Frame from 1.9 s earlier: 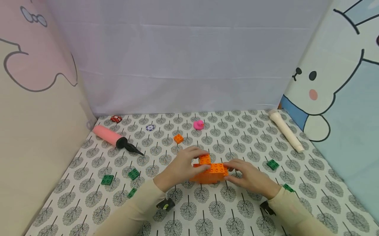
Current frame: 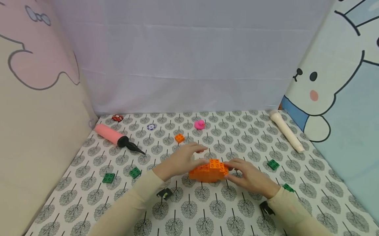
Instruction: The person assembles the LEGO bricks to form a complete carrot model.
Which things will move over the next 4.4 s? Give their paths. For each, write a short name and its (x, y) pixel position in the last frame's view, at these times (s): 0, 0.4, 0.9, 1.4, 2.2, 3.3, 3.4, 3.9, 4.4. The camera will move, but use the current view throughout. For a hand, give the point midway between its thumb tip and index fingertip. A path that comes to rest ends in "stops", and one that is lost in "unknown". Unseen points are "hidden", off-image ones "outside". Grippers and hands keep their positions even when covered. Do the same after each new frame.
orange square LEGO brick: (179, 138) (180, 137) (182, 139) (197, 151) (204, 163) stops
left hand: (207, 154) (182, 138) (182, 138) (198, 151) (206, 164) (200, 162) (189, 160) (141, 168) (140, 169)

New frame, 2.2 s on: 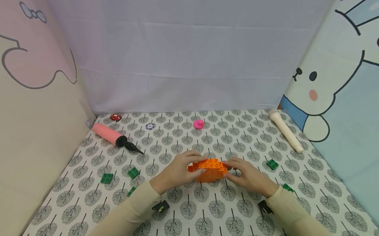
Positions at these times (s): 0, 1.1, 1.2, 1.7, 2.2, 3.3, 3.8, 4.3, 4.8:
green square LEGO brick: (134, 172) (134, 172) (134, 172) (134, 172) (135, 171) (197, 163) stops
left hand: (205, 165) (199, 163) (188, 161) (140, 168) (139, 169) (200, 163) (201, 164) (173, 172) (139, 192)

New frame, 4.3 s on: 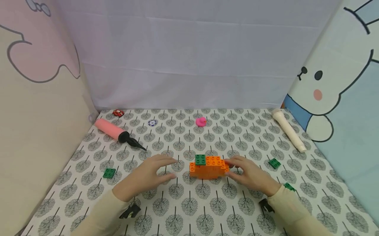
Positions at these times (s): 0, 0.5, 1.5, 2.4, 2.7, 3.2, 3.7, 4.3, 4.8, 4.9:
green square LEGO brick: hidden (136, 189) (181, 156) (211, 160) stops
left hand: (175, 169) (140, 188) (185, 159) (214, 160) (215, 160) (213, 160) (201, 159) (197, 160) stops
right hand: (223, 168) (223, 168) (223, 168) (223, 168) (223, 168) (223, 168) (222, 168) (257, 172) (278, 191) (280, 192)

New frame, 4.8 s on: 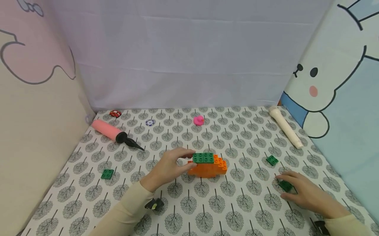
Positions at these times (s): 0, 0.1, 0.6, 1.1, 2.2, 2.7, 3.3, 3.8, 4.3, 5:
green square LEGO brick: (285, 186) (286, 186) (275, 171) (231, 159) (222, 156) (220, 157) stops
green square LEGO brick: (272, 160) (272, 160) (272, 160) (272, 160) (272, 160) (272, 160) (272, 160) (272, 160) (271, 159) (231, 157)
right hand: (275, 188) (278, 189) (268, 172) (226, 162) (216, 159) (214, 160) (214, 158) (257, 150) (268, 159) (231, 158)

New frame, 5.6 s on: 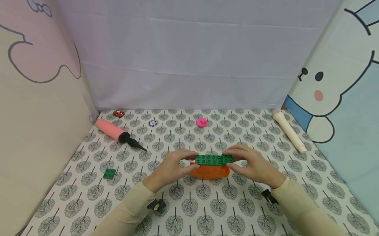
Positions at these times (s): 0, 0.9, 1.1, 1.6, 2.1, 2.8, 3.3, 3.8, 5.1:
green square LEGO brick: (109, 174) (109, 174) (109, 174) (109, 174) (110, 173) (142, 161) (189, 156) (195, 157) (196, 157)
left hand: (198, 161) (198, 162) (198, 162) (181, 157) (116, 173) (146, 162) (193, 158) (199, 158) (200, 158)

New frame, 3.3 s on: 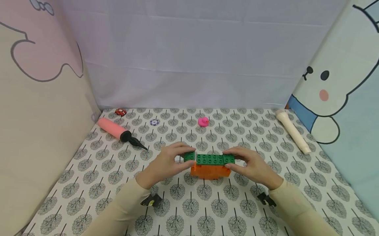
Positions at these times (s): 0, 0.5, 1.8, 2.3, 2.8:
orange LEGO carrot body: (211, 172) (211, 172) (211, 173) (210, 172) (207, 162)
green square LEGO brick: (202, 159) (202, 159) (202, 159) (204, 159) (199, 143)
green square LEGO brick: (213, 159) (213, 159) (213, 159) (212, 159) (207, 143)
green square LEGO brick: (220, 160) (220, 160) (220, 160) (221, 159) (216, 144)
green square LEGO brick: (229, 159) (229, 159) (229, 159) (228, 158) (221, 141)
green square LEGO brick: (189, 157) (196, 158) (197, 157) (196, 158) (194, 140)
left hand: (194, 158) (201, 158) (201, 158) (193, 171) (190, 157)
right hand: (224, 160) (224, 160) (223, 159) (225, 170) (221, 159)

